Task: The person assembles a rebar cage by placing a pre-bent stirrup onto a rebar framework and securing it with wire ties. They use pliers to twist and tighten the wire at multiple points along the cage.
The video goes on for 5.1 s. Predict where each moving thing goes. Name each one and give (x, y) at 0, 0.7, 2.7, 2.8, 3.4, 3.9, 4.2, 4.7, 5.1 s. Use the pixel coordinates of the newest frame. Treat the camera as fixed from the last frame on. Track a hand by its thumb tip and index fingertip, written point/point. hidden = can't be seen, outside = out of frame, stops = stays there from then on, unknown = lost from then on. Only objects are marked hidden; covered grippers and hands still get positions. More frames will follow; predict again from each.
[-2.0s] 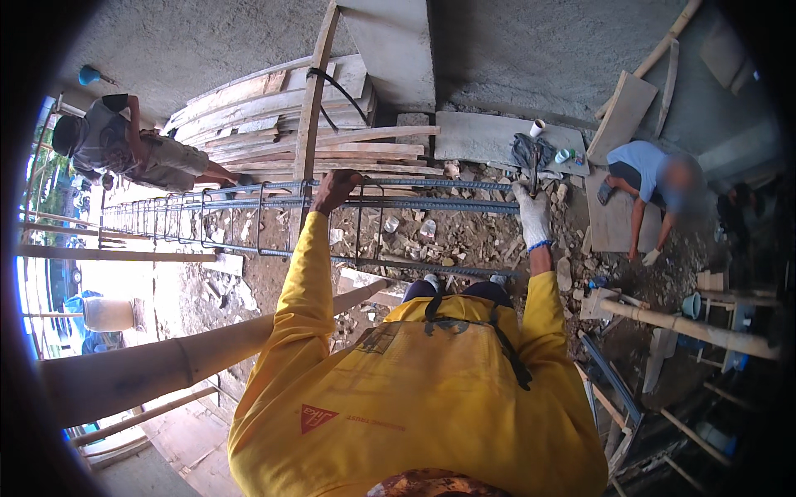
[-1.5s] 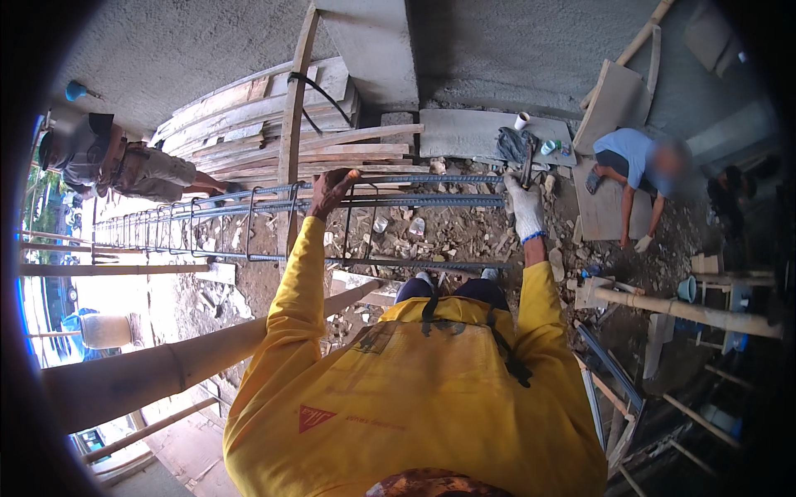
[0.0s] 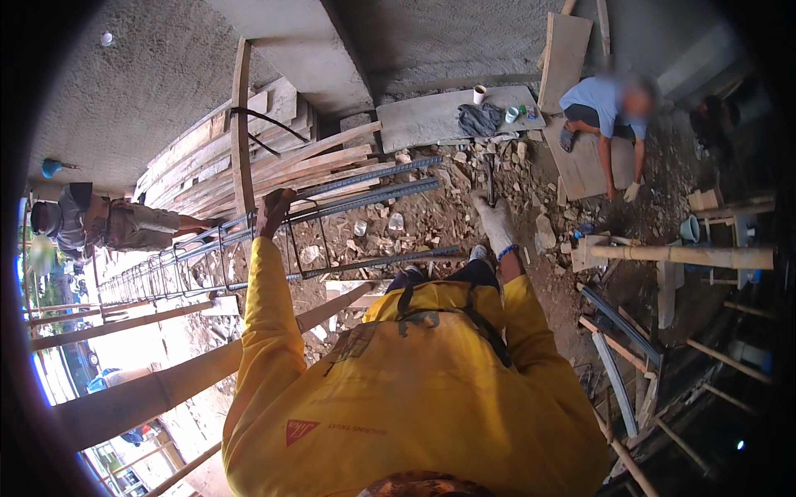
dark metal pliers: (490, 180) (453, 166) (533, 244) (533, 241) (534, 167) (576, 144) (555, 115) (513, 17) (431, 20)
left hand: (291, 192)/(292, 200) (289, 187)/(289, 190) (308, 198)/(309, 190) (302, 198)/(299, 188) (528, 183)/(521, 165) (566, 138)/(562, 139) (543, 117)/(537, 109) (516, 93)/(515, 98) (461, 86)/(448, 80)
right hand: (475, 194)/(473, 197) (452, 182)/(455, 182) (517, 254)/(516, 254) (518, 251)/(517, 249) (513, 192)/(514, 190) (564, 183)/(562, 164) (552, 138)/(540, 134) (510, 11)/(498, 16) (432, 30)/(420, 36)

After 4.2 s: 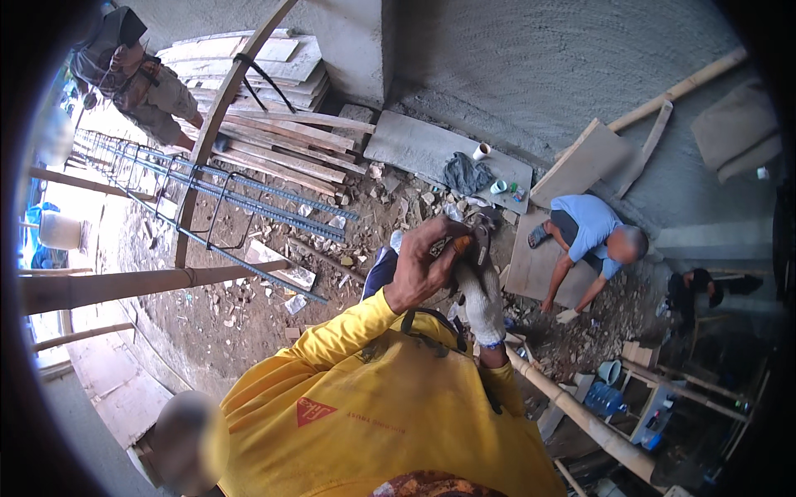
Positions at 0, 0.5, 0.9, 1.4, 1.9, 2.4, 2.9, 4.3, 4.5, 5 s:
dark metal pliers: (481, 245) (516, 121) (432, 79) (383, 131) (352, 105) (255, 101) (188, 109) (177, 153) stops
left hand: (465, 241)/(465, 229) (465, 197)/(464, 199) (411, 161)/(406, 147) (366, 129)/(360, 112) (369, 129)/(365, 126) (299, 127)/(296, 128) (293, 140)/(290, 142) (284, 184)/(287, 184) (289, 194)/(296, 188) (291, 203)/(296, 196)
right hand: (465, 263)/(459, 250) (516, 109)/(500, 107) (418, 88)/(406, 87) (388, 124)/(381, 130) (363, 98)/(355, 101) (264, 96)/(260, 103) (182, 115)/(177, 121) (180, 163)/(168, 165) (236, 170)/(222, 181) (247, 180)/(239, 190)

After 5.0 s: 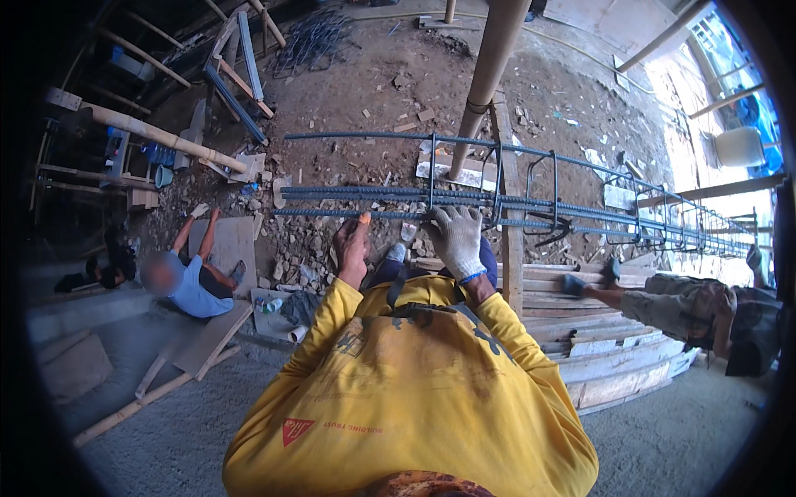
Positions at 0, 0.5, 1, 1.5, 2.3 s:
left hand: (363, 215)/(362, 225) (374, 270)/(377, 265) (388, 260)/(392, 255) (405, 240)/(412, 227) (436, 234)/(442, 226)
right hand: (426, 227)/(433, 213) (433, 222)/(435, 222) (434, 226)/(436, 209) (433, 223)/(438, 209) (443, 224)/(442, 210)

